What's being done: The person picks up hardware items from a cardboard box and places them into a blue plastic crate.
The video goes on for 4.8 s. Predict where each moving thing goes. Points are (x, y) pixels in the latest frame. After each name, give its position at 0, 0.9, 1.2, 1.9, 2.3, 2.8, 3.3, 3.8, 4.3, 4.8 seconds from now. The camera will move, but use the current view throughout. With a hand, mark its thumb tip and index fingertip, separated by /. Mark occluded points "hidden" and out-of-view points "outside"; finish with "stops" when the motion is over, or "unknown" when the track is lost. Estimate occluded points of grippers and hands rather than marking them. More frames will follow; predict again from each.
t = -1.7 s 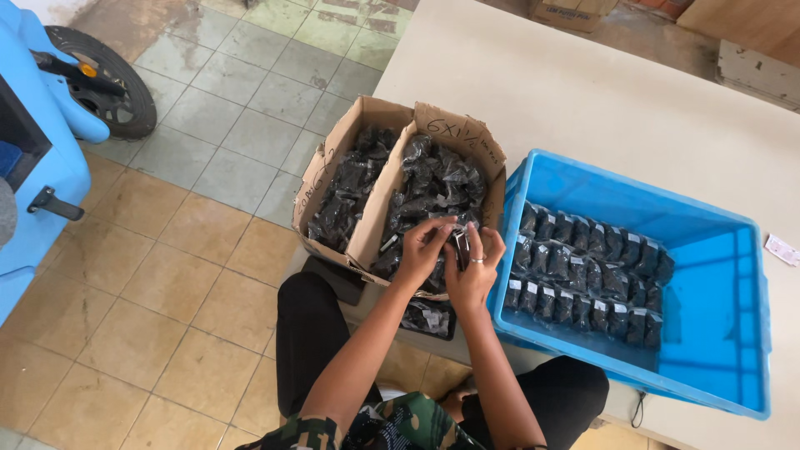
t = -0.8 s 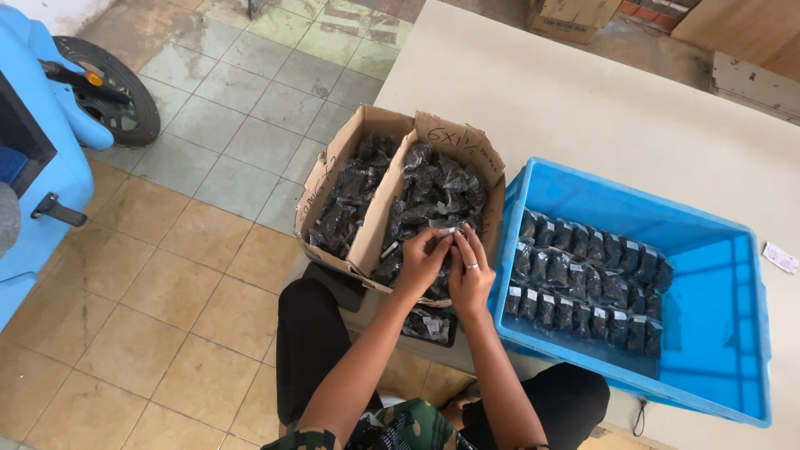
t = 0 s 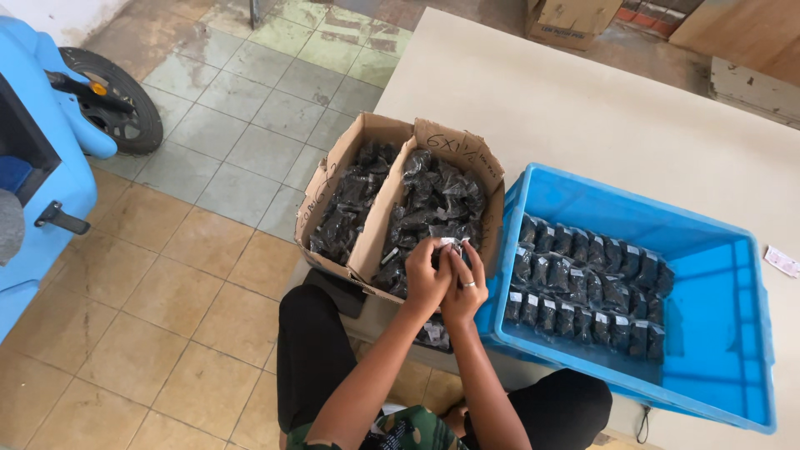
clear plastic bag of black screws: (444, 252) (449, 254) (450, 258) (427, 255) (447, 276) (451, 271) (440, 271) stops
small metal stapler: (456, 256) (459, 258) (458, 262) (466, 279) (496, 278) (496, 260) (489, 243) (489, 243) (490, 253) (485, 253)
left hand: (449, 244)/(447, 247) (451, 249)/(448, 251) (450, 253)/(447, 254) (419, 244)/(423, 244) (444, 256)/(453, 256) (463, 261)/(464, 253) (443, 247)/(448, 244) stops
right hand: (452, 259)/(449, 251) (451, 268)/(455, 253) (450, 271)/(455, 258) (459, 279)/(481, 264) (466, 262)/(484, 273) (472, 249)/(492, 254) (456, 245)/(482, 239) (453, 249)/(479, 235) (460, 252)/(484, 245) (459, 254)/(483, 241)

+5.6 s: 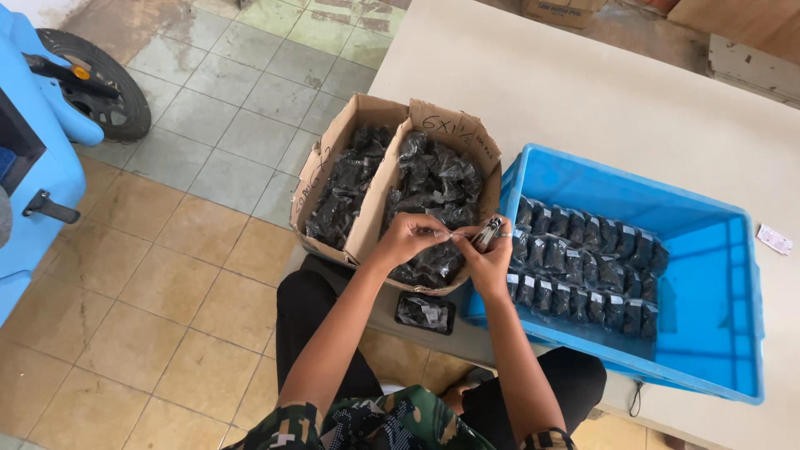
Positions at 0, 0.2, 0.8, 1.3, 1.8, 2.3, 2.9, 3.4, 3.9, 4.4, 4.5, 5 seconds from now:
clear plastic bag of black screws: (440, 256) (442, 257) (439, 261) (443, 264) (437, 239) (430, 245) (432, 252) (434, 255) (435, 254) (415, 235) (413, 235) (419, 243)
small metal stapler: (485, 235) (487, 236) (485, 239) (486, 243) (467, 244) (451, 239) (452, 247) (455, 251) (454, 247) (448, 241) (440, 251) (443, 265)
left hand: (448, 233)/(452, 230) (450, 233)/(455, 233) (447, 238)/(451, 239) (451, 241)/(454, 245) (430, 216)/(435, 215) (433, 218)/(439, 216) (438, 225)/(444, 223) (442, 228)/(448, 227) (444, 228)/(444, 228) (403, 213)/(407, 212) (404, 213)/(409, 212) (417, 214)/(424, 213)
right hand: (455, 236)/(486, 220) (458, 239)/(489, 222) (454, 245)/(482, 229) (457, 247)/(483, 230) (453, 243)/(461, 231) (445, 240)/(452, 222) (447, 251)/(453, 231) (446, 254)/(453, 236) (451, 249)/(456, 237) (450, 248)/(448, 226) (443, 262)/(436, 243) (426, 228)/(423, 222)

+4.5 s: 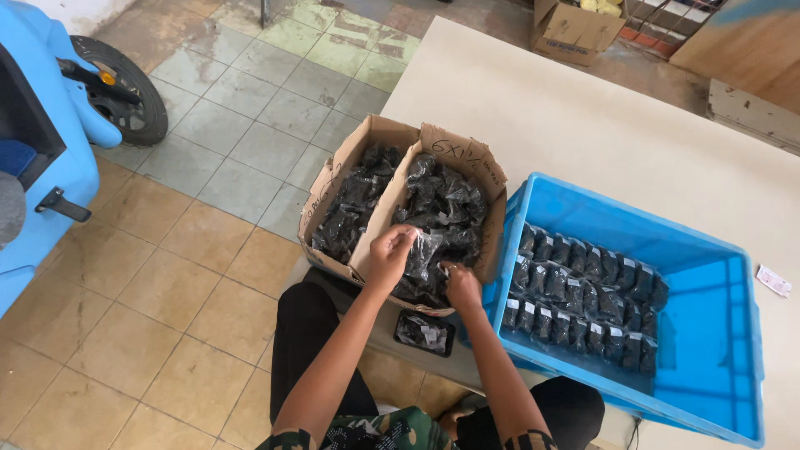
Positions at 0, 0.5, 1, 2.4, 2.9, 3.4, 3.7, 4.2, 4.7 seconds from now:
clear plastic bag of black screws: (422, 255) (428, 263) (437, 277) (436, 269) (435, 271) (433, 273) (433, 280) stops
small metal stapler: (445, 273) (450, 289) stops
left hand: (415, 233)/(419, 232) (428, 234)/(435, 234) (433, 246)/(441, 244) (439, 257)/(447, 256) (439, 255)/(444, 253) (439, 260)/(441, 255) (436, 265)/(442, 261) (437, 263)/(445, 260) (440, 273)/(438, 272)
right hand: (447, 283)/(441, 264) (436, 249)/(433, 243) (454, 257)/(450, 253) (451, 259)/(447, 256) (454, 264)/(451, 264) (438, 271)/(434, 266) (437, 280)/(439, 281) (448, 270)/(446, 264) (443, 273)/(442, 269)

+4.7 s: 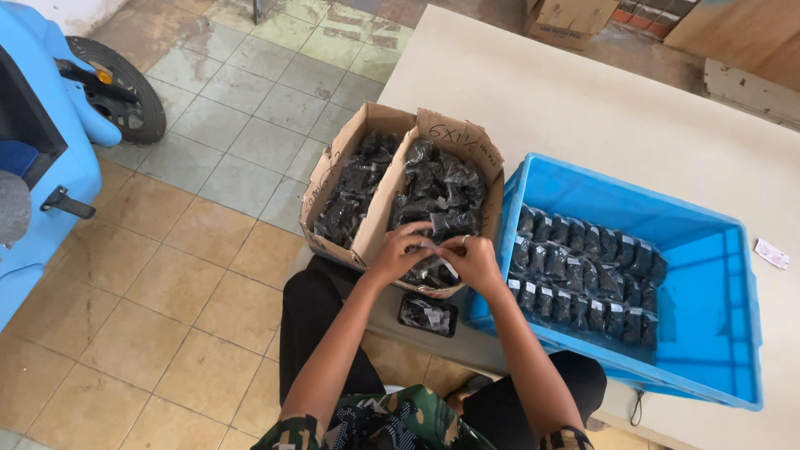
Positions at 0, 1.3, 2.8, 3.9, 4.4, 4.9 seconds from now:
clear plastic bag of black screws: (429, 261) (435, 266) (444, 245) (443, 228) (435, 235) (437, 237)
left hand: (436, 248)/(434, 248) (431, 257)/(439, 260) (443, 229)/(449, 233) (438, 217)/(438, 223) (429, 224)/(429, 229) (438, 225)/(441, 221)
right hand: (439, 249)/(438, 245) (443, 267)/(444, 252) (449, 237)/(448, 231) (451, 216)/(449, 214) (442, 224)/(442, 223) (447, 226)/(444, 221)

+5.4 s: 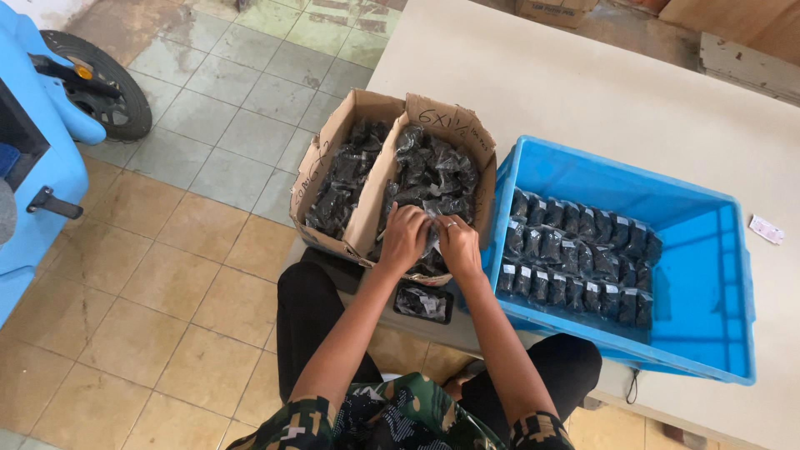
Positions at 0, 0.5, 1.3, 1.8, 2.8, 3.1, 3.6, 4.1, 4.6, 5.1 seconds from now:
clear plastic bag of black screws: (431, 234) (426, 238) (438, 224) (429, 227) (416, 238) (419, 239) (420, 244) (419, 242) (419, 238) (416, 246)
left hand: (429, 218)/(430, 221) (428, 223)/(427, 228) (429, 218)/(436, 222) (441, 239)/(430, 211) (420, 242)/(410, 224) (424, 246)/(414, 227) (427, 252)/(414, 235) (421, 250)/(410, 232) (422, 244)/(411, 229) (420, 245)/(407, 235)
right hand: (440, 220)/(438, 219) (435, 226)/(435, 225) (453, 212)/(451, 210) (449, 221)/(444, 208) (426, 228)/(426, 228) (428, 231)/(425, 223) (428, 245)/(427, 239) (435, 250)/(437, 247) (458, 200)/(457, 198) (444, 190)/(439, 190)

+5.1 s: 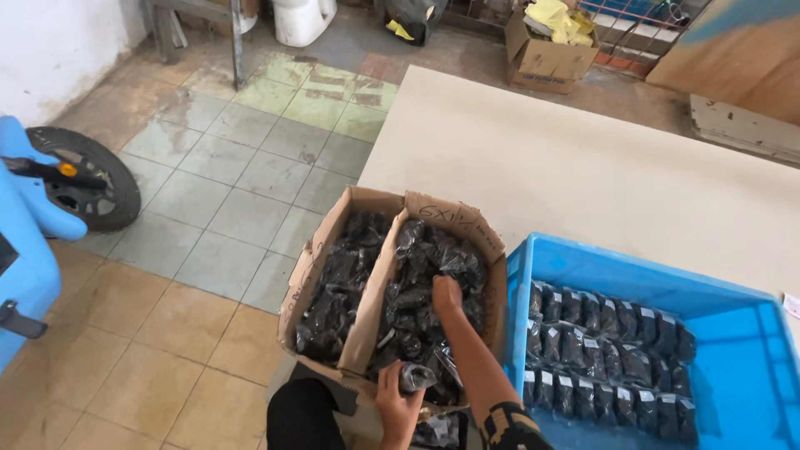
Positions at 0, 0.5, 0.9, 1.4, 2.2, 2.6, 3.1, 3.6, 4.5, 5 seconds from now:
clear plastic bag of black screws: (415, 378) (409, 350) (410, 305) (410, 321) (401, 369) (405, 380) (415, 391) (417, 395) (423, 404) (425, 410)
small white paper label: hidden hidden hidden hidden (450, 364) (449, 372) (450, 391) (456, 387) (452, 402) (437, 403)
left hand: (420, 376)/(404, 364) (421, 354)/(397, 338) (420, 311)/(398, 296) (419, 330)/(399, 313) (413, 376)/(387, 364) (414, 390)/(393, 374) (423, 401)/(403, 380) (423, 404)/(405, 385) (429, 413)/(413, 393) (425, 416)/(415, 397)
right hand: (444, 291)/(438, 291) (442, 301)/(438, 303) (442, 292)/(437, 292) (445, 299)/(439, 300) (455, 368)/(453, 359) (453, 376)/(453, 367) (457, 396)/(452, 393) (460, 400)/(463, 391) (452, 401)/(454, 392) (441, 412)/(439, 405)

